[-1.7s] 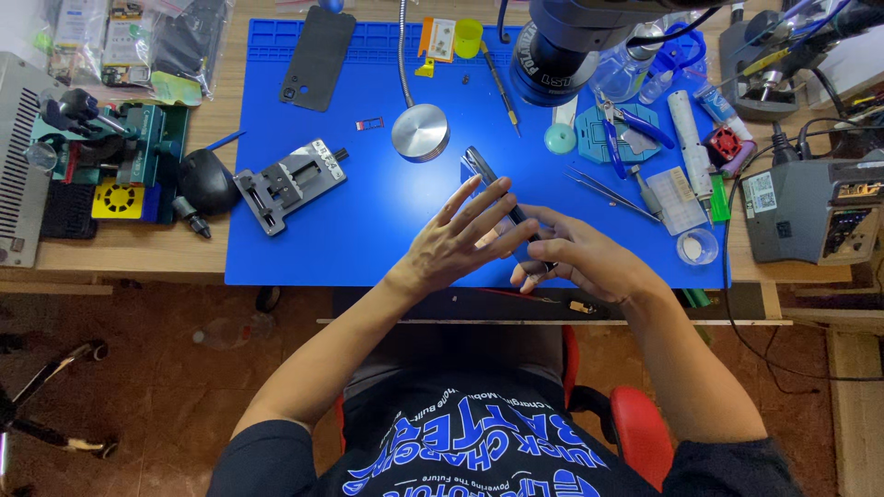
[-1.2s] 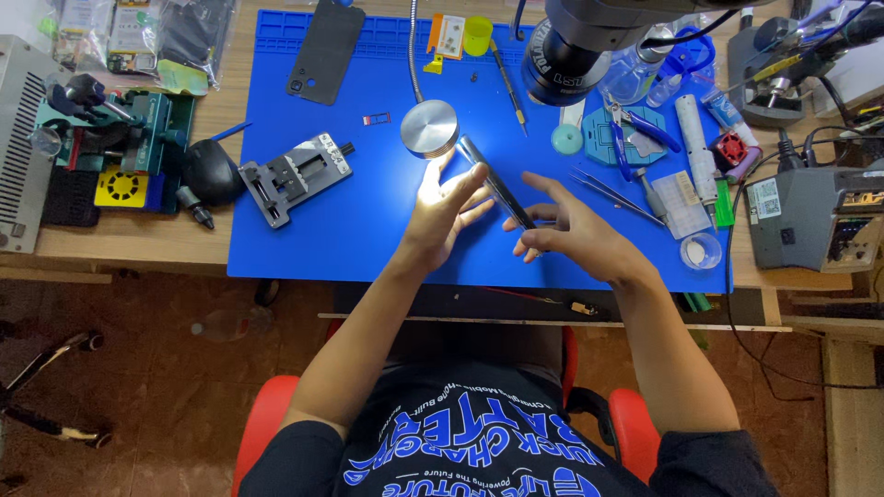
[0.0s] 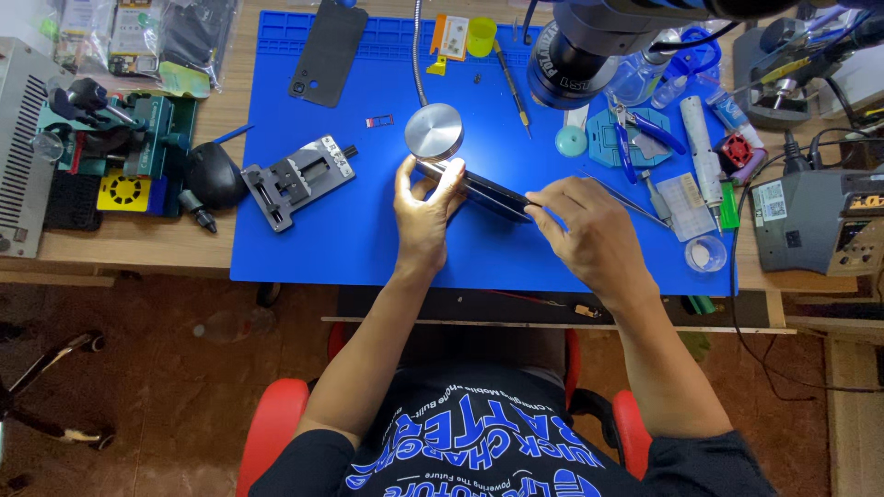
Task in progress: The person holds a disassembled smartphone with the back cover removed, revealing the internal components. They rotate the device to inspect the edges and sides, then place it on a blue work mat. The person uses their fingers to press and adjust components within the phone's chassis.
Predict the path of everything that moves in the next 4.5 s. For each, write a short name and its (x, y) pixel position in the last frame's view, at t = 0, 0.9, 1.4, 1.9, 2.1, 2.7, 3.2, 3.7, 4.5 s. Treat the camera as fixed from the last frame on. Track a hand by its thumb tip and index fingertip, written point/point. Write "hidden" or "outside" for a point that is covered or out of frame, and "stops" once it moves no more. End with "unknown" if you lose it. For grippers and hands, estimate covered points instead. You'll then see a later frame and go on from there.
black smartphone without back cover: (478, 191) (482, 190) (482, 190) (496, 186) (494, 186) (509, 208) (507, 191) (502, 183) (497, 183)
left hand: (468, 169)/(423, 154) (483, 171)/(426, 156) (475, 165)/(428, 156) (466, 159)/(430, 155) (464, 158)/(425, 155) (501, 180)/(474, 156) (529, 197)/(515, 187) (525, 194)/(513, 183) (544, 205)/(495, 174)
right hand: (531, 208)/(529, 205) (510, 192)/(513, 195) (530, 197)/(532, 198) (553, 196)/(551, 186) (550, 199)/(547, 191) (545, 237)/(536, 202) (533, 235)/(530, 194) (524, 227)/(523, 193) (520, 188)/(524, 184)

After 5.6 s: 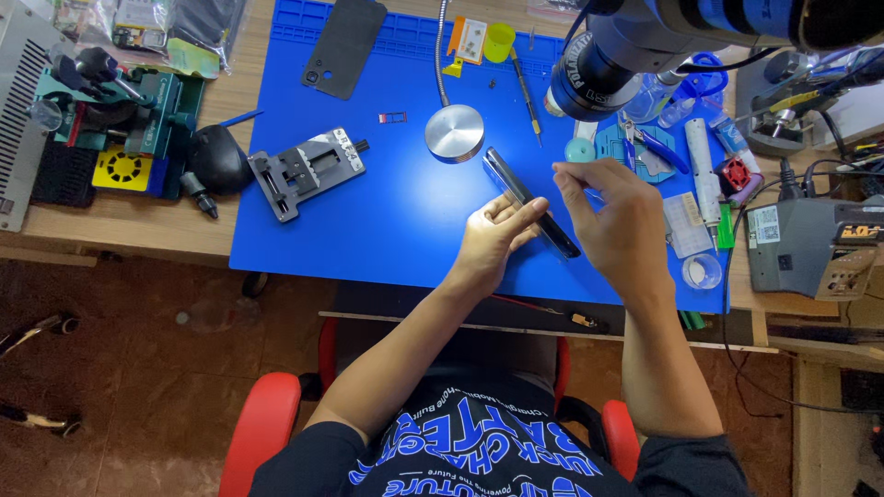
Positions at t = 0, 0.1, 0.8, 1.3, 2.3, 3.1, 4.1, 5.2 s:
black smartphone without back cover: (532, 204) (529, 202) (505, 190) (501, 191) (516, 191) (511, 207) (487, 190) (504, 210)
left hand: (551, 205)/(531, 196) (543, 201)/(530, 198) (508, 179)/(504, 182) (504, 178)/(499, 179) (533, 217)/(494, 162) (532, 208)/(493, 185) (494, 180)/(478, 184) (525, 226)/(496, 184)
right hand: (561, 176)/(557, 173) (563, 178)/(560, 176) (547, 209)/(546, 204) (568, 210)/(564, 203) (573, 206)/(574, 202) (547, 236)/(546, 230) (547, 226)/(549, 220) (531, 240)/(515, 214)

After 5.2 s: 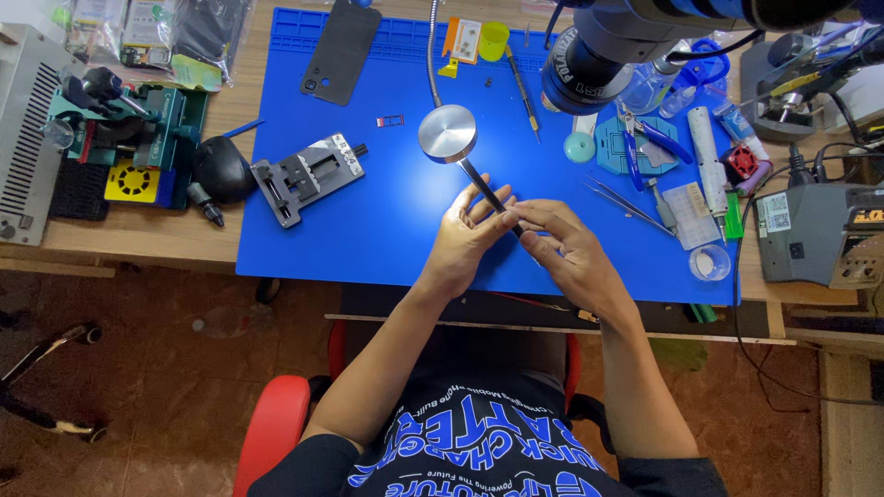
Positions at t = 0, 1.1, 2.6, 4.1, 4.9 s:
black smartphone without back cover: (499, 208) (487, 226) (485, 222) (496, 218) (460, 204)
left hand: (519, 224)/(492, 182) (489, 216)/(493, 178) (477, 195)/(495, 179) (525, 270)/(500, 176) (490, 228)/(461, 184)
right hand: (525, 237)/(509, 212) (515, 232)/(528, 211) (476, 282)/(489, 215) (525, 240)/(504, 205) (485, 239)/(472, 210)

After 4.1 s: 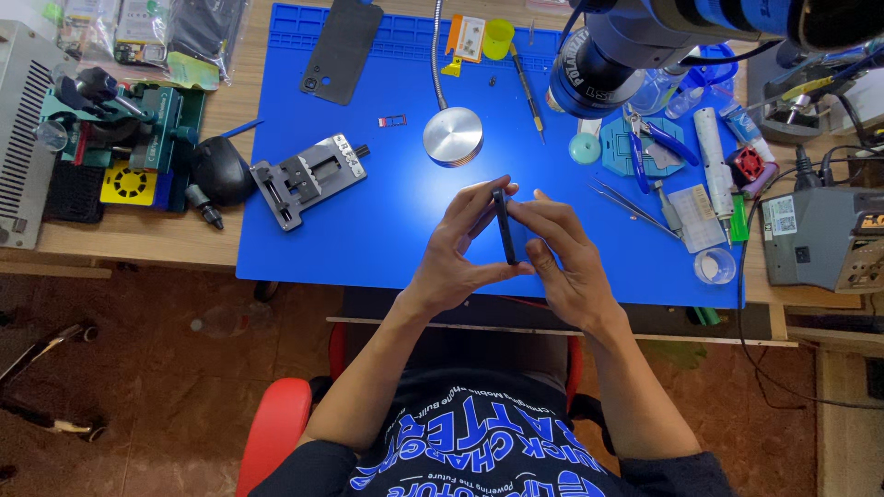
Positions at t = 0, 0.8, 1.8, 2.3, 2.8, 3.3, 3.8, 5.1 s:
black smartphone without back cover: (504, 226) (466, 210) (508, 246) (498, 237) (487, 226) (485, 225) (473, 202) (488, 254)
left hand: (534, 279)/(509, 184) (497, 235)/(466, 189) (460, 219)/(462, 211) (474, 221)/(475, 218) (461, 214)/(463, 214) (459, 214)/(461, 210) (444, 215)/(428, 201) (479, 232)/(489, 229)
right hand: (534, 248)/(512, 213) (492, 246)/(479, 216) (521, 215)/(502, 215) (524, 206)/(502, 209) (506, 243)/(493, 227) (504, 240)/(497, 217) (543, 204)/(517, 199) (506, 224)/(506, 197)

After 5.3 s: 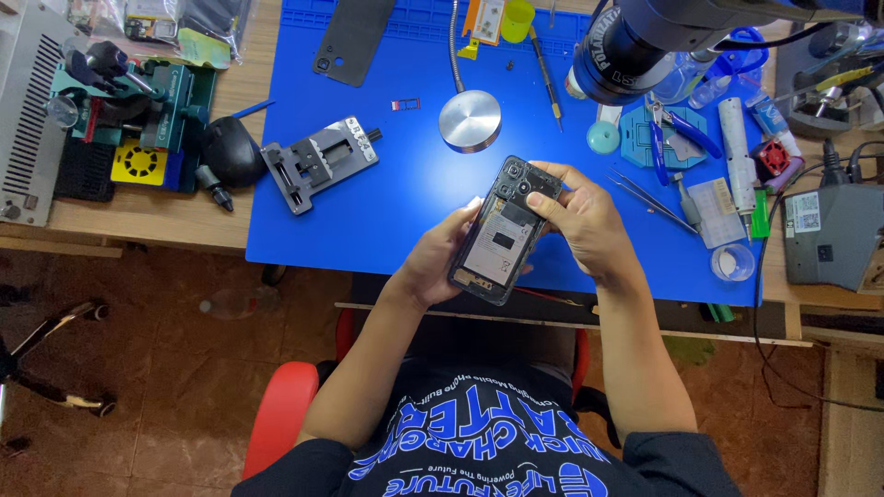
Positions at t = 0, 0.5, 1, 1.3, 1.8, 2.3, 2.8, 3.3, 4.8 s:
black smartphone without back cover: (504, 231) (520, 226) (518, 231) (521, 233) (523, 234) (528, 236) (533, 244) (534, 248) (514, 217)
left hand: (486, 201)/(522, 215) (495, 215)/(538, 212) (494, 215)/(540, 216) (495, 216)/(540, 221) (493, 214)/(538, 221) (501, 218)/(542, 226) (519, 230)/(545, 236) (521, 236)/(544, 237) (486, 192)/(537, 205)
right hand: (526, 201)/(527, 171) (535, 192)/(539, 163) (553, 172)/(547, 158) (552, 173)/(545, 175) (542, 185)/(552, 176) (534, 222)/(541, 190) (546, 237)/(552, 223) (541, 237)/(541, 227) (525, 177)/(526, 147)

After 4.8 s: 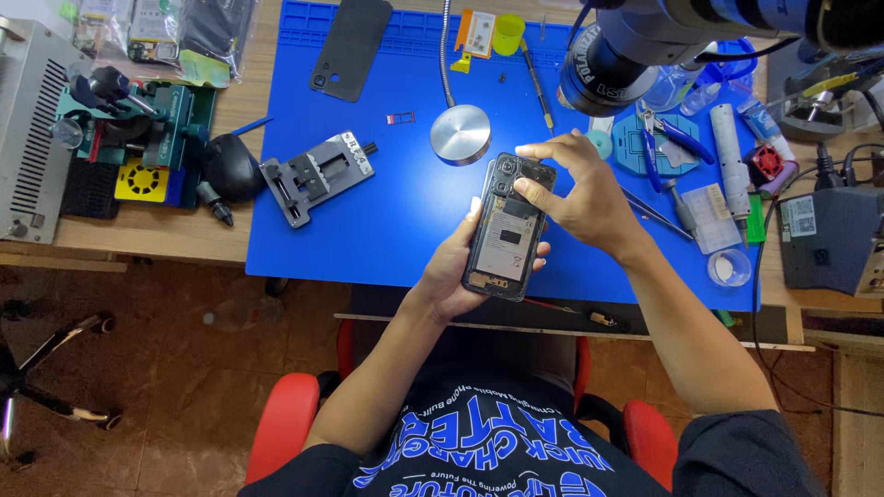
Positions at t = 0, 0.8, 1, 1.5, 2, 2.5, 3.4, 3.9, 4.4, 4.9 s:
black smartphone without back cover: (508, 228) (506, 201) (503, 195) (511, 195) (515, 206) (511, 208) (507, 207) (506, 209) (512, 217) (502, 206)
left hand: (480, 204)/(531, 216) (477, 180)/(527, 183) (476, 176)/(526, 178) (486, 182)/(528, 184) (489, 190)/(536, 199) (486, 185)/(531, 194) (485, 185)/(528, 188) (488, 190)/(523, 200) (491, 196)/(532, 204) (478, 183)/(522, 188)
right hand: (517, 189)/(518, 159) (508, 160)/(503, 147) (509, 150)/(506, 141) (507, 166)/(507, 153) (519, 182)/(514, 149) (503, 180)/(500, 155) (511, 179)/(517, 177) (507, 182)/(504, 155) (525, 153)/(505, 133) (500, 193)/(495, 189)

